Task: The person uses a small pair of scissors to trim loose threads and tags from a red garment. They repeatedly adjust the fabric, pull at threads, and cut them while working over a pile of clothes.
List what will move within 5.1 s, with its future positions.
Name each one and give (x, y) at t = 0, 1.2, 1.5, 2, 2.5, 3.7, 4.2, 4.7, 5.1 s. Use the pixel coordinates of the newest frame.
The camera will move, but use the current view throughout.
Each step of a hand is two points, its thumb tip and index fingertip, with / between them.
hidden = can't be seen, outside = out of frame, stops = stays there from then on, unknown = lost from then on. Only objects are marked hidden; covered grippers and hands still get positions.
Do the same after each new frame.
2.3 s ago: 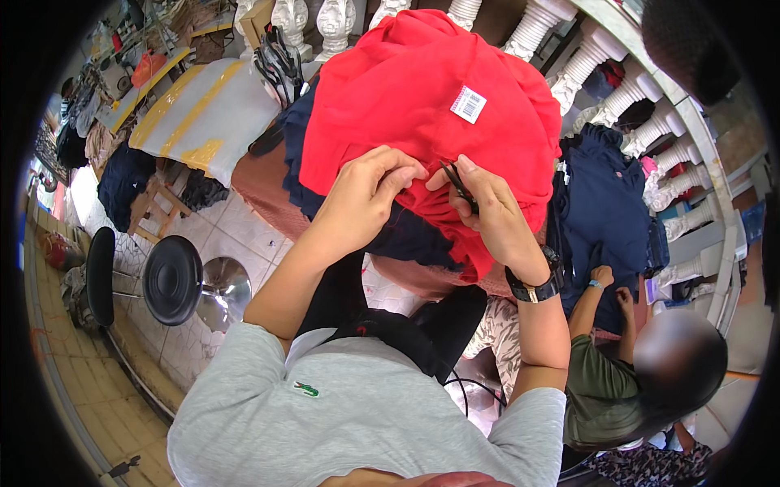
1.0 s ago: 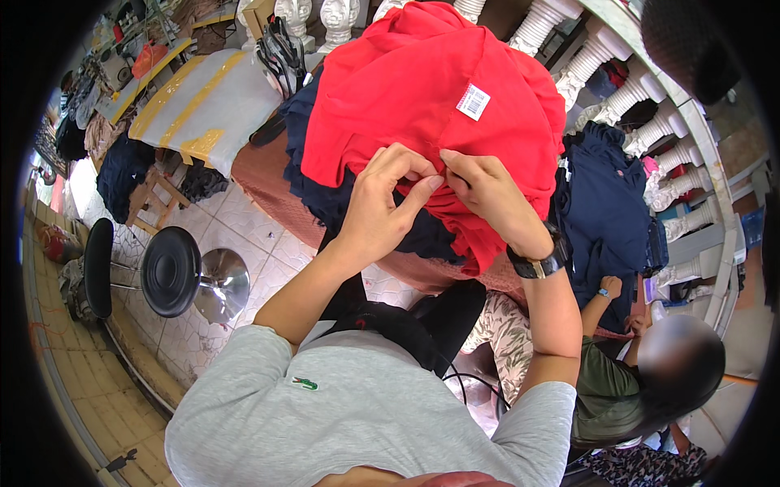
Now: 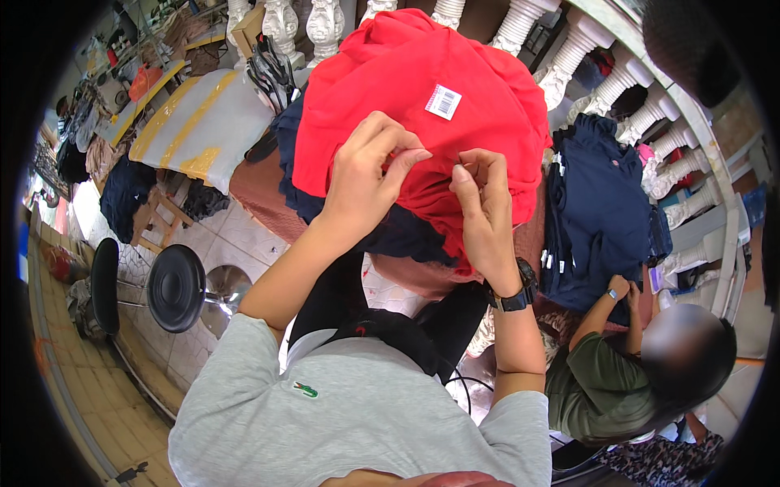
red T-shirt: (427, 97) (427, 100) (432, 97) (439, 99) (446, 100) (439, 108) (432, 110) stops
small black thread scissors: (466, 174) (442, 174) (469, 193) (496, 192) (489, 203) (433, 201) (489, 233) (504, 212) (476, 219)
left hand: (422, 157)/(413, 152) (421, 183)/(403, 179) (426, 187)/(426, 173) (428, 228)/(425, 216) (439, 173)/(443, 156) (423, 188)/(423, 184) (407, 226)/(409, 209) (440, 195)/(442, 189) (408, 192)/(388, 179)
right hand: (452, 173)/(464, 163) (440, 177)/(448, 157) (452, 181)/(464, 175) (472, 181)/(489, 172) (462, 182)/(474, 182) (453, 190)/(416, 215) (459, 215)/(469, 201) (477, 194)/(483, 185) (451, 207)/(458, 189)

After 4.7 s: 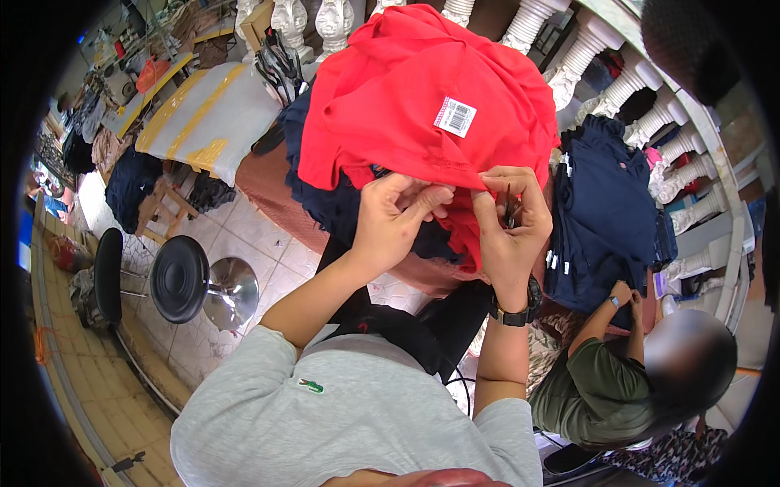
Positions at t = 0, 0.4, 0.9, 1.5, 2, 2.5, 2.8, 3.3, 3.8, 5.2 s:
small black thread scissors: (509, 209) (481, 216) (450, 217) (443, 208) (453, 211) (444, 213) (448, 216) (429, 228) stops
left hand: (446, 190)/(447, 185) (414, 186)/(393, 173) (423, 193)/(417, 172) (391, 183)/(392, 184) (412, 205)/(402, 185) (409, 194)/(396, 181) (400, 197)/(388, 188) (391, 188)/(389, 179) (410, 196)/(403, 196) (398, 216)/(388, 197)
right hand: (483, 190)/(489, 182) (457, 203)/(464, 184) (430, 201)/(436, 187) (420, 216)/(420, 198) (423, 206)/(430, 190) (419, 212)/(420, 190) (419, 212)/(422, 200) (430, 206)/(412, 216) (404, 213)/(412, 210) (427, 219)/(432, 202)

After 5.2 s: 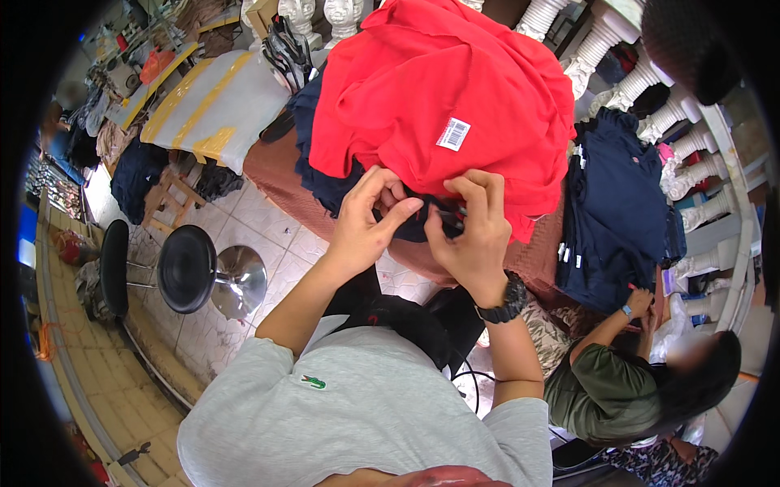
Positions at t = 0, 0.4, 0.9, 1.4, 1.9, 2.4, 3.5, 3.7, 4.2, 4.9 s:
red T-shirt: (448, 100) (458, 66) (464, 55) (459, 51) (456, 53) (460, 51) (462, 54) (462, 62) (479, 68) (440, 2)
small black thread scissors: (450, 217) (542, 172) (585, 129) (559, 126) (576, 126) (563, 130) (564, 139) (561, 124) (577, 111) (582, 59)
left hand: (414, 205)/(404, 185) (462, 137)/(459, 136) (522, 86)/(515, 86) (527, 91)/(521, 87) (523, 91)/(518, 88) (520, 86)/(512, 89) (506, 101)/(510, 105) (469, 198)/(476, 180) (447, 23)/(441, 43) outside
right hand: (444, 209)/(450, 191) (506, 147)/(509, 135) (573, 104)/(570, 111) (552, 121)/(563, 120) (552, 117)/(572, 111) (545, 122)/(557, 117) (529, 131)/(540, 119) (535, 132)/(540, 116) (555, 112)/(554, 105) (579, 66)/(593, 63)

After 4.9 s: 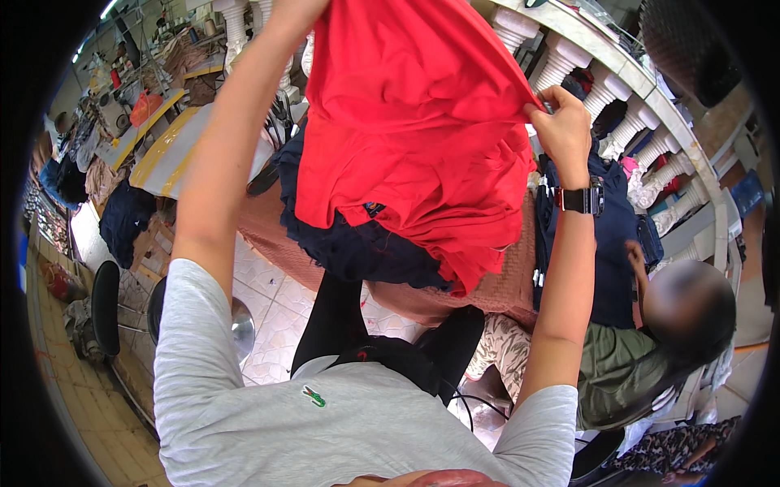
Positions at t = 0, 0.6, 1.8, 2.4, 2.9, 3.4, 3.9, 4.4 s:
red T-shirt: (420, 67) (440, 90) (432, 107) (436, 129) (440, 136) (441, 135) (439, 137) (432, 122)
small black thread scissors: (544, 106) hidden (516, 151) (510, 156) (487, 150) (489, 149) (483, 139) (545, 146)
left hand: outside (307, 14)/(299, 7) (467, 151)/(478, 133) (470, 115)/(469, 118) (450, 123)/(450, 117) (456, 119)/(453, 115) (457, 117)/(453, 114) (410, 223)/(419, 219)
right hand: (541, 113)/(554, 107) (592, 94)/(593, 104) (496, 146)/(501, 142) (494, 146)/(496, 145) (477, 147)/(484, 144) (476, 142)/(485, 143) (472, 134)/(482, 137) (518, 133)/(533, 123)

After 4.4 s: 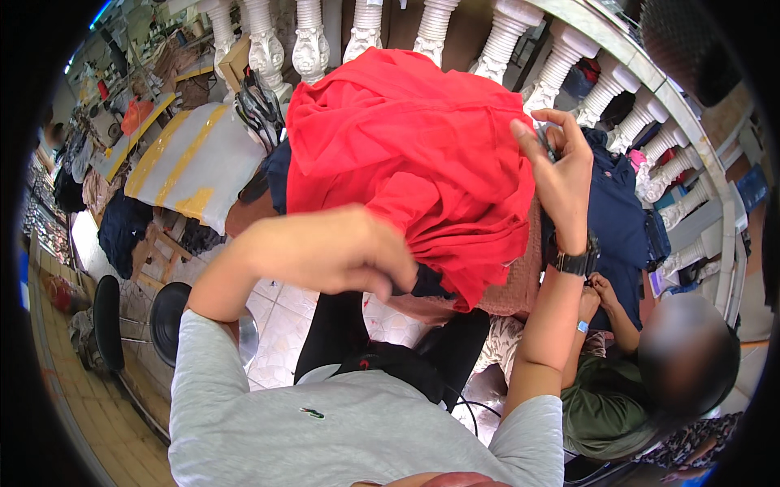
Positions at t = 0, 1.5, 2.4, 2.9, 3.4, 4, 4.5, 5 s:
red T-shirt: (414, 122) (419, 145) (422, 140) (421, 137) (421, 140) (422, 136) (424, 139) (417, 138)
small black thread scissors: (546, 142) (505, 249) (484, 224) (489, 227) (495, 229) (510, 202) (484, 220) (475, 215)
left hand: (396, 249)/(406, 243) (465, 210)/(462, 204) (464, 192)/(458, 176) (466, 192)/(458, 172) (456, 220)/(450, 203) (470, 186)/(455, 178) (460, 182)/(450, 183) (454, 195)/(446, 194)
right hand: (515, 129)/(531, 115) (477, 234)/(498, 220) (475, 221)/(483, 220) (478, 220)/(486, 219) (484, 222)/(494, 219) (513, 204)/(505, 201) (475, 213)/(482, 207) (473, 205)/(480, 201)

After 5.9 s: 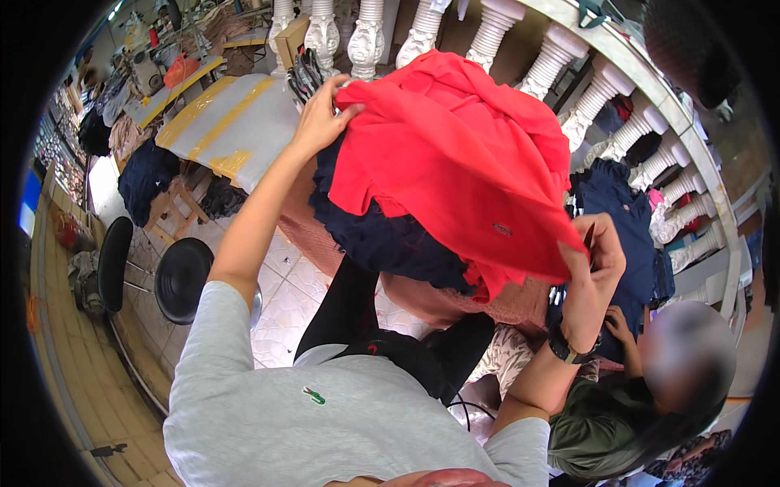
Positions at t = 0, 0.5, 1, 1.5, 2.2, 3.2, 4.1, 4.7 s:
red T-shirt: (457, 158) (422, 158) (377, 162) (412, 159) (467, 110) (488, 42) (479, 38) (505, 57)
small black thread scissors: (590, 241) (500, 86) (419, 46) (533, 263) (580, 188) hidden hidden hidden
left hand: (346, 106)/(337, 73) (334, 278)/(332, 251) (197, 164)/(205, 141) (190, 126)/(193, 113) (318, 80)/(353, 95) unknown
right hand: (557, 246)/(569, 237) (476, 92)/(475, 89) (417, 47)/(414, 40) (528, 272)/(524, 230) (581, 164)/(572, 179) unknown

